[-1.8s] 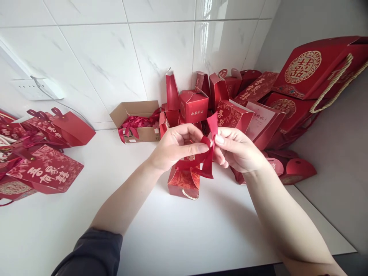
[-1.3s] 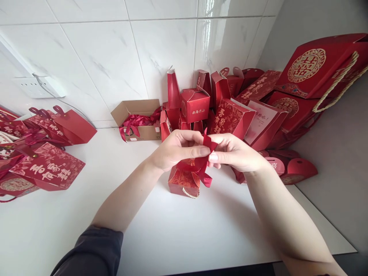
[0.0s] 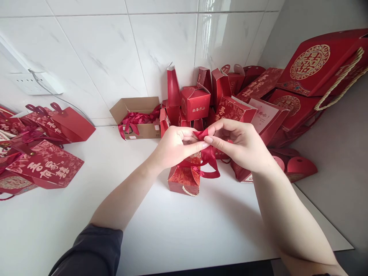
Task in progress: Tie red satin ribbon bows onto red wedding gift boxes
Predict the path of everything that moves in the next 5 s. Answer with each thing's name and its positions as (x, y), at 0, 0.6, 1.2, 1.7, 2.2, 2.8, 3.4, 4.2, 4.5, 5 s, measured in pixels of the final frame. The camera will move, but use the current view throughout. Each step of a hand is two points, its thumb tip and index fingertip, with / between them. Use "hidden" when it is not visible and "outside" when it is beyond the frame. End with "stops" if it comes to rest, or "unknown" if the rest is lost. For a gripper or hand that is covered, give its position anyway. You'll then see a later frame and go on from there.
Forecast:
small red patterned gift box: (184, 178) (184, 178) (197, 186) (194, 186) (198, 184) (197, 187) (195, 188) (192, 189) (189, 188) (188, 184)
red satin ribbon: (207, 150) (192, 119) (201, 134) (220, 134) (226, 132) (207, 140) (193, 160) (192, 165) (187, 167) (192, 157)
left hand: (213, 144)/(208, 147) (196, 132)/(194, 137) (202, 187)/(213, 168) (200, 181)/(204, 171) (203, 174)/(205, 171) (202, 183)/(203, 179) (197, 185)/(196, 182) (196, 184)/(197, 180) (190, 185)/(195, 180) (186, 184)/(192, 180)
right hand: (207, 139)/(207, 138) (198, 86)/(204, 99) (215, 84)/(217, 99) (250, 94)/(248, 105) (257, 92)/(256, 104) (231, 103)/(234, 110) (204, 165)/(208, 173) (195, 178)/(198, 178) (198, 180)/(189, 182) (198, 161)/(192, 161)

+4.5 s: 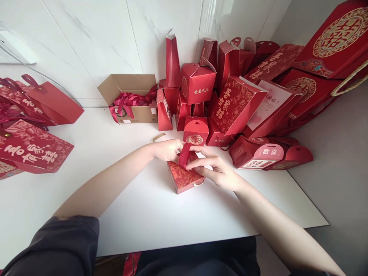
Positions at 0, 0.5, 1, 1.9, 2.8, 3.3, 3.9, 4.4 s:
small red patterned gift box: (186, 174) (185, 171) (184, 171) (185, 169) (188, 173) (189, 174) (195, 171) (191, 172)
red satin ribbon: (185, 154) (191, 144) (195, 153) (193, 158) (195, 150) (190, 150) (199, 140) (200, 146)
left hand: (188, 172)/(193, 167) (183, 170)/(190, 167) (184, 169)/(187, 167) (185, 160)/(185, 165) (188, 169)/(191, 170) (188, 168)/(188, 170) (194, 164)/(197, 146) (190, 162)/(194, 152)
right hand: (196, 166)/(187, 168) (197, 147)/(191, 148) (228, 146)/(232, 147) (207, 167)/(200, 159) (200, 160)/(189, 139) (189, 168)/(187, 170) (195, 158)/(190, 157) (197, 162)/(191, 158)

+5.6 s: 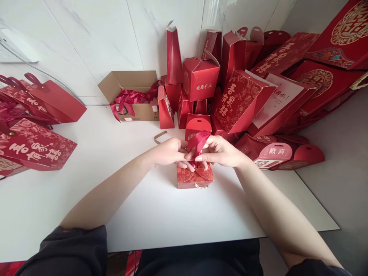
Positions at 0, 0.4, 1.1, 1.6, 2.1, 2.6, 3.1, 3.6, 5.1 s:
red satin ribbon: (198, 146) (197, 147) (195, 156) (200, 157) (200, 158) (198, 162) (196, 163) (196, 163) (184, 173)
left hand: (199, 159)/(197, 159) (196, 161)/(196, 161) (200, 157)/(197, 164) (200, 157)/(198, 162) (201, 159)/(199, 164) (199, 157)/(199, 162) (199, 157)/(200, 161) (197, 159)/(198, 163) (185, 162)/(188, 163)
right hand: (197, 160)/(197, 159) (193, 154)/(194, 154) (206, 158)/(203, 158) (233, 149)/(230, 156) (201, 162)/(205, 162) (208, 168)/(213, 173) (210, 175)/(208, 181) (209, 175)/(207, 181) (195, 164)/(192, 166)

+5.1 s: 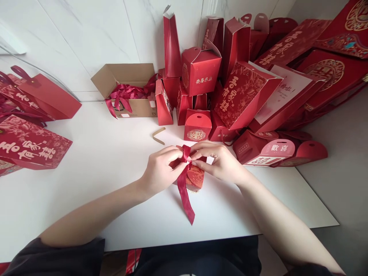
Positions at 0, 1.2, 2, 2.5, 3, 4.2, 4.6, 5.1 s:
small red patterned gift box: (193, 176) (198, 174) (207, 167) (203, 165) (201, 166) stops
red satin ribbon: (183, 172) (191, 162) (201, 152) (201, 149) (206, 149) (199, 149) (201, 150) (198, 149)
left hand: (184, 160)/(187, 162) (194, 159)/(194, 162) (205, 154)/(203, 156) (201, 151)/(200, 152) (201, 153)/(199, 153) (202, 156)/(199, 156) (201, 155)/(199, 156) (196, 162)/(200, 159)
right hand: (195, 162)/(191, 165) (209, 161)/(208, 160) (217, 156)/(220, 156) (220, 145)/(224, 143) (224, 135)/(225, 135) (208, 153)/(209, 153) (209, 155)/(206, 151) (209, 148)/(207, 147)

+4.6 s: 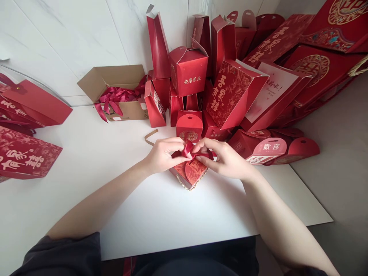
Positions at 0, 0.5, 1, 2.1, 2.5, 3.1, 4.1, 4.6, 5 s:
red satin ribbon: (191, 153) (188, 152) (187, 153) (184, 166) (186, 164) (183, 162) (182, 164) (183, 159) (185, 159)
left hand: (191, 159)/(189, 160) (186, 165)/(190, 163) (182, 160)/(185, 163) (171, 160)/(157, 174) (179, 171)/(179, 169) (170, 159)/(171, 161) (179, 164)/(170, 170) (181, 161)/(163, 170) (182, 165)/(166, 171)
right hand: (199, 158)/(196, 154) (199, 151)/(197, 150) (200, 150)/(198, 149) (202, 155)/(208, 156) (200, 158)/(206, 158) (199, 158)/(206, 158) (198, 158)/(214, 164) (196, 156)/(206, 164) (195, 152)/(202, 159)

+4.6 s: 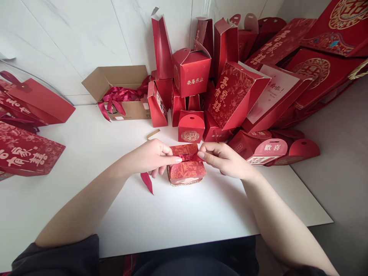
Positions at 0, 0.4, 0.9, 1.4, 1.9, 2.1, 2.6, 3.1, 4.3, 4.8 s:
left hand: (183, 160)/(166, 169) (184, 163)/(168, 170) (181, 164)/(167, 168) (183, 159)/(168, 169) (180, 159)/(164, 169) (175, 161)/(165, 169) (177, 156)/(181, 162) (186, 151)/(188, 155) (187, 163)/(192, 158) (184, 168)/(188, 160)
right hand: (198, 156)/(208, 164) (198, 151)/(204, 158) (199, 151)/(207, 158) (190, 152)/(203, 155) (190, 153)/(203, 156) (195, 151)/(205, 157) (195, 151)/(206, 156) (201, 154)/(218, 161) (191, 157)/(182, 153) (208, 151)/(210, 162)

